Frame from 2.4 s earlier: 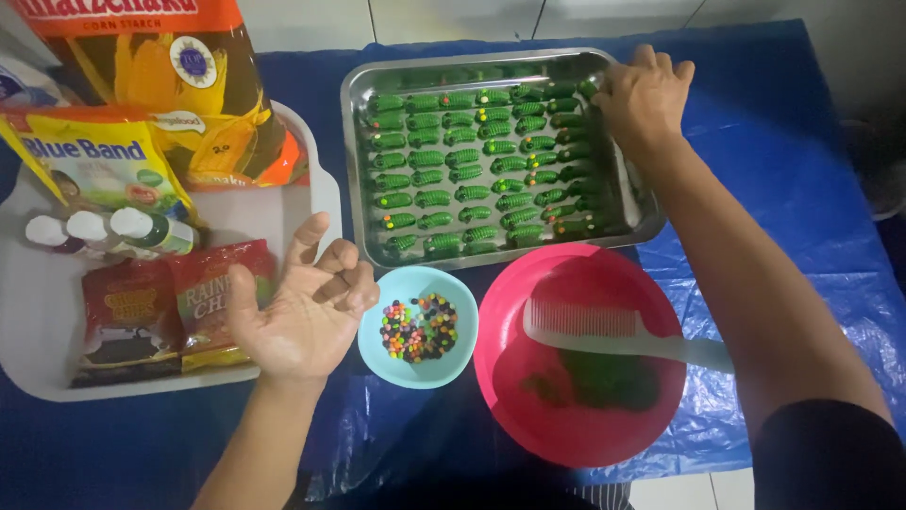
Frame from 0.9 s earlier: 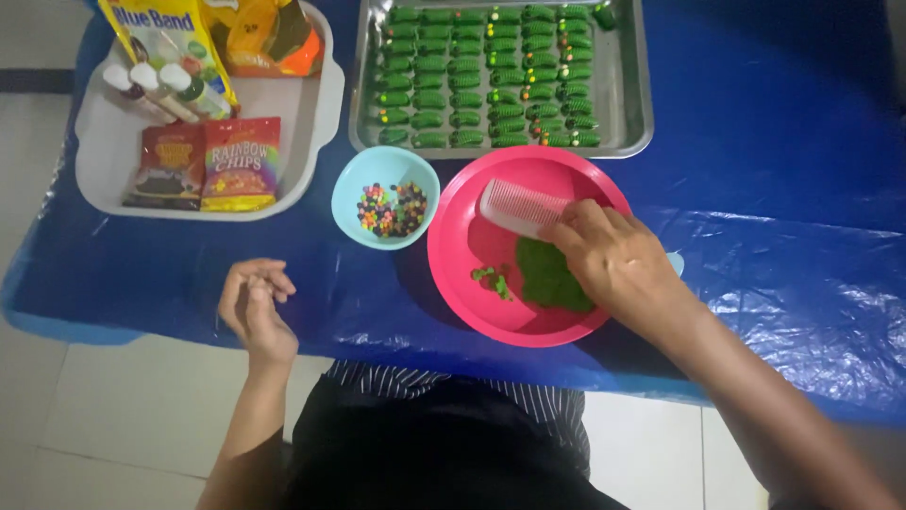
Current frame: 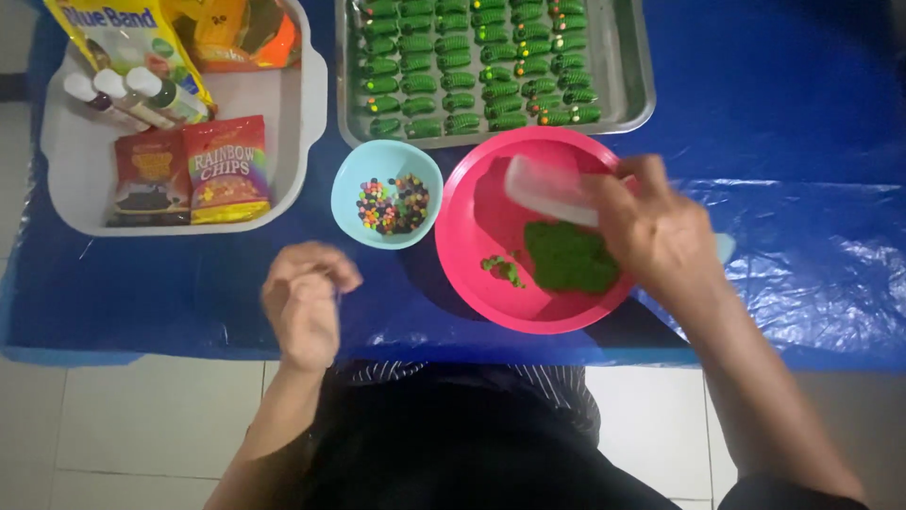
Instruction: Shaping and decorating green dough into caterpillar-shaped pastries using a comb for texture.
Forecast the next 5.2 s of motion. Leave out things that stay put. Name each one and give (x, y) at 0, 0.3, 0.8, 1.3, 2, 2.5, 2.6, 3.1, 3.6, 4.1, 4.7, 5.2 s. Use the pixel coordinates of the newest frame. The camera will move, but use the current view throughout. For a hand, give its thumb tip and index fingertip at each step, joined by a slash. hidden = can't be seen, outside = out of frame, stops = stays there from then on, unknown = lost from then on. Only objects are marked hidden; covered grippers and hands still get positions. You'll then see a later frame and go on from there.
pale blue comb: (589, 207) (564, 219) stops
small green dough piece: hidden hidden hidden (482, 251) (482, 247) (483, 245) (502, 231) (443, 210) (440, 204) (448, 204) hidden hidden
left hand: (301, 282)/(333, 257) (398, 176)/(467, 145) (387, 137)/(460, 117) (393, 152)/(461, 133) (375, 143)/(444, 129) (383, 148)/(449, 132) (393, 145)/(456, 129) (449, 164)/(507, 138) (398, 138)/(481, 117) (428, 137)/(501, 129) (399, 148)/(474, 132) (395, 265)/(406, 169)
right hand: (609, 206)/(593, 198) (563, 234)/(551, 208) (489, 252)/(482, 254) (505, 234)/(479, 240) (513, 257)/(472, 238) (505, 263)/(485, 264) (511, 233)/(497, 215) (448, 219)/(443, 204) (486, 216)/(470, 199) (443, 217)/(448, 194) (389, 297)/(396, 156) (435, 222)/(462, 91)

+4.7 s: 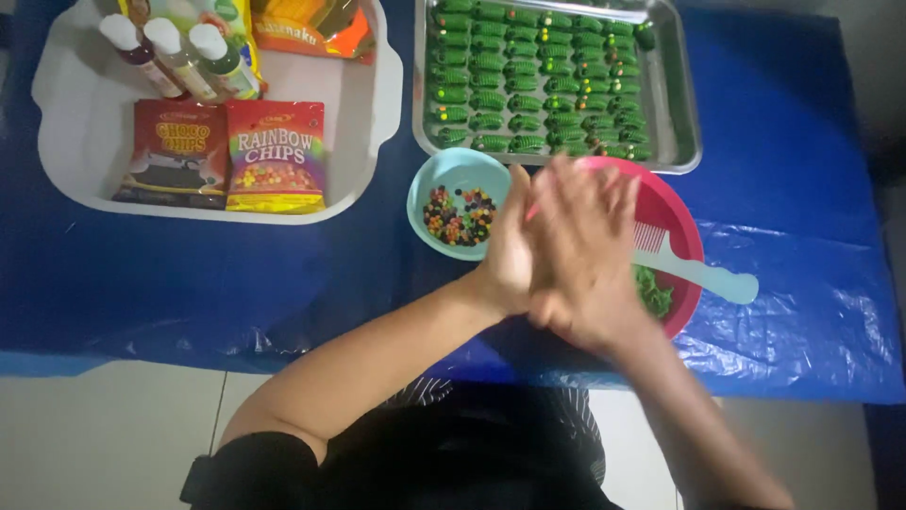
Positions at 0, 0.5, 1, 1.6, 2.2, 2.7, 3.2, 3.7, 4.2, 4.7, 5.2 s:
pale blue comb: (662, 256) (662, 256) (662, 256) (662, 256) (662, 256) (662, 256) (662, 256) (662, 256) (615, 239) (622, 284) (598, 261)
small green dough piece: hidden hidden hidden hidden hidden hidden (556, 232) (638, 197) (618, 184) (639, 214) (603, 246)
left hand: (516, 170)/(606, 166) (498, 289)/(531, 193) (529, 189)/(628, 219) (519, 184)/(612, 199) (521, 170)/(594, 147) (511, 276)/(493, 162) (502, 167)/(600, 175) (491, 158)/(583, 143) (547, 181)/(591, 150) (588, 221)/(634, 244) (560, 204)/(608, 201)
right hand: (533, 325)/(538, 179) (592, 250)/(611, 125) (566, 229)/(561, 119) (537, 282)/(519, 150) (498, 267)/(514, 142) (523, 246)/(540, 116) (620, 210)/(591, 177) (632, 208)/(638, 193) (617, 198)/(628, 186) (632, 226)/(639, 213) (602, 258)/(608, 236)

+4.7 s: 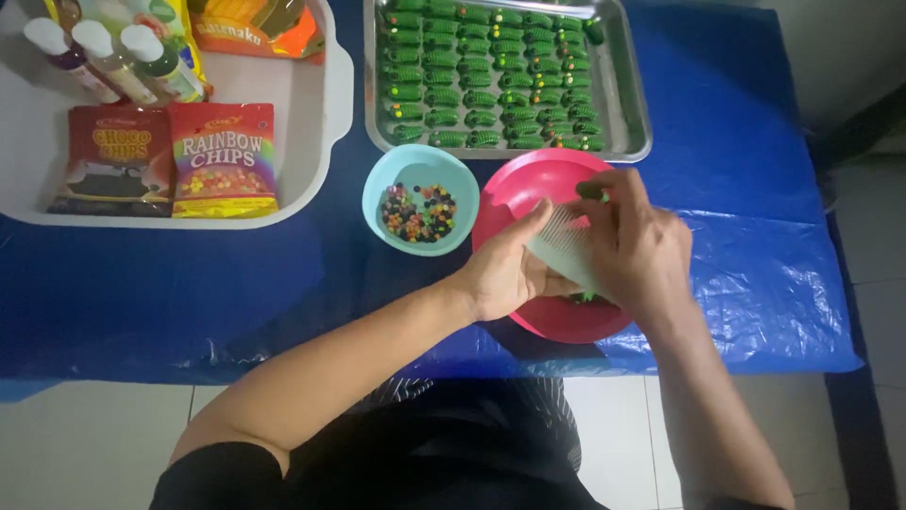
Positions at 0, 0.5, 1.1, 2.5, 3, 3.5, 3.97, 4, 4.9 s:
pale blue comb: (578, 258) (552, 236) (647, 283) (567, 235) (575, 219) (563, 240) stops
small green dough piece: (590, 190) (558, 223) hidden (573, 204) (605, 181) (569, 190) (472, 199) (473, 199) (359, 130)
left hand: (543, 199)/(589, 221) (515, 184)/(562, 180) (523, 198)/(577, 198) (532, 193)/(566, 206) (531, 200)/(554, 176) (458, 152)/(503, 111) (427, 130)/(517, 113) (428, 130)/(518, 113) (336, 77)/(368, 31)
right hand: (584, 201)/(591, 189) (558, 236)/(562, 213) (508, 246)/(528, 145) (576, 221)/(597, 194) (603, 194)/(599, 184) (575, 196)/(574, 186) (533, 203)/(522, 179) (540, 204)/(524, 182) (444, 183)/(447, 193)

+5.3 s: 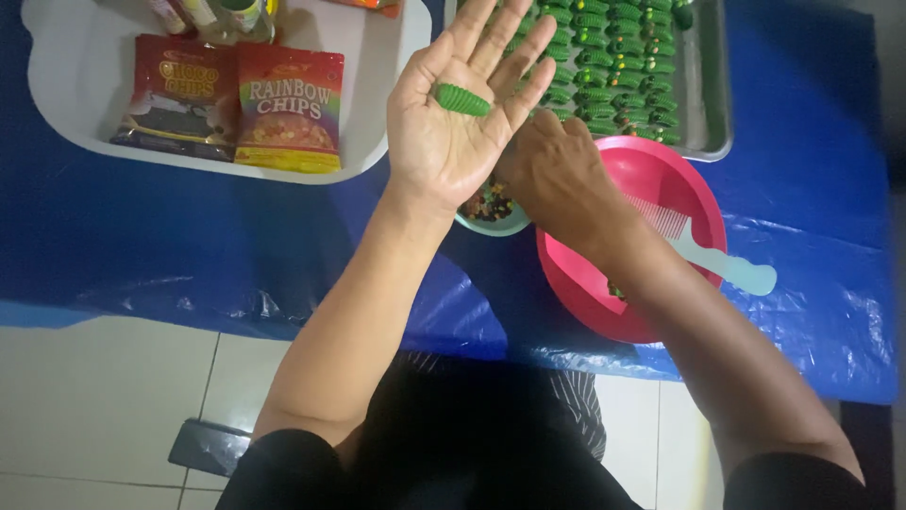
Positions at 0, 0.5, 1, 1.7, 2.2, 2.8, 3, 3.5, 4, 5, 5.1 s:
small green dough piece: (462, 99) (465, 111) (516, 149) (516, 145) (488, 124) (477, 120) (478, 121) (471, 116) (468, 115) (522, 150) (522, 150)
yellow candy chip: hidden hidden (522, 141) (511, 153) (477, 125) (466, 123) (466, 123) (461, 119) (457, 119) (517, 153) (518, 154)
small dark candy chip: hidden hidden hidden hidden hidden hidden hidden hidden (536, 156) (524, 136) (525, 138)
left hand: (449, 37)/outside (454, 46)/outside (516, 78)/(581, 59) (507, 79)/(581, 50) (465, 54)/(526, 27) (451, 51)/(511, 12) (454, 52)/(510, 14) (447, 51)/(500, 10) (441, 48)/(499, 6) (527, 79)/(590, 49) (528, 80)/(590, 48)
right hand: (518, 156)/(516, 164) (508, 203)/(513, 202) (547, 125)/(538, 139) (529, 152)/(519, 127) (567, 133)/(573, 134) (507, 163)/(500, 141) (516, 165)/(503, 152) (485, 181)/(485, 156) (552, 154)/(540, 159) (543, 128)/(526, 130) (542, 127)/(526, 130)

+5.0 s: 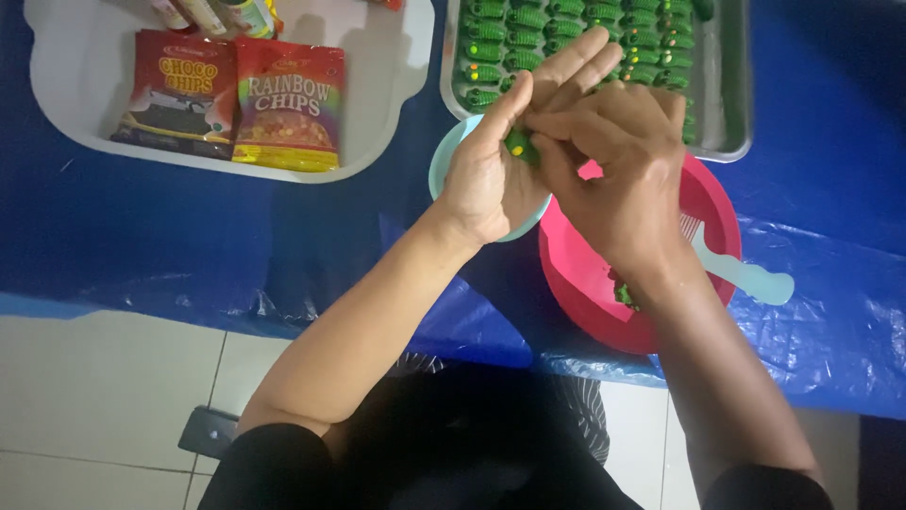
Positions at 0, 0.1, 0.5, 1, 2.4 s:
left hand: (527, 71)/(597, 39) (527, 72)/(597, 37) (523, 77)/(597, 39) (513, 74)/(589, 32) (461, 75)/(562, 14)
right hand: (545, 123)/(525, 125) (543, 122)/(525, 125) (542, 123)/(526, 130) (567, 158)/(518, 115) (524, 164)/(527, 139)

